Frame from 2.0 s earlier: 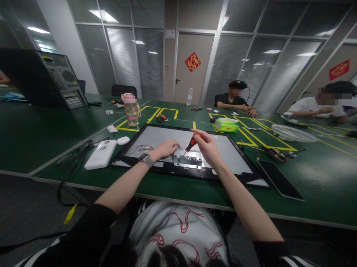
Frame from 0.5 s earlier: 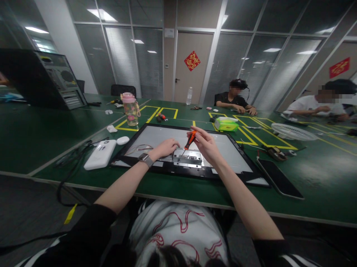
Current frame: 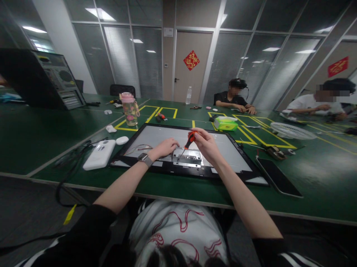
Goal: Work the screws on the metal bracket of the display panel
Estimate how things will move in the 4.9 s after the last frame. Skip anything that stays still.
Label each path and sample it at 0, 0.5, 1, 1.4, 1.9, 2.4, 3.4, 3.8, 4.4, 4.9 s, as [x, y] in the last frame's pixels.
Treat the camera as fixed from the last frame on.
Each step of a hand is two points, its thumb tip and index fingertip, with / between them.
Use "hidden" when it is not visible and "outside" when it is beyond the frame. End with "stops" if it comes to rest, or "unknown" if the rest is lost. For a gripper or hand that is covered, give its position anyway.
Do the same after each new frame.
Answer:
orange and black screwdriver: [188, 144] [188, 143] [187, 143] [188, 142] [190, 145] [189, 145] [189, 144] [188, 143] [201, 142] [199, 142]
right hand: [195, 134]/[192, 131] [191, 136]/[189, 130] [194, 135]/[190, 126] [195, 133]/[190, 126] [192, 136]/[191, 134] [195, 134]/[192, 133] [194, 134]/[191, 131] [193, 136]/[190, 130] [201, 132]/[202, 124] [198, 134]/[199, 127]

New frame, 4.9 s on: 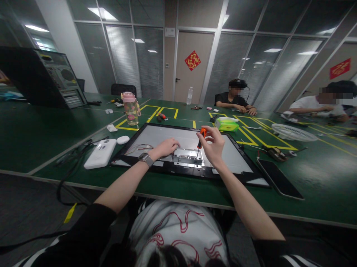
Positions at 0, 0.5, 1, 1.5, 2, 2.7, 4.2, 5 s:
right hand: [199, 134]/[201, 128] [204, 132]/[200, 129] [207, 129]/[202, 129] [208, 128]/[203, 129] [205, 130]/[199, 126] stops

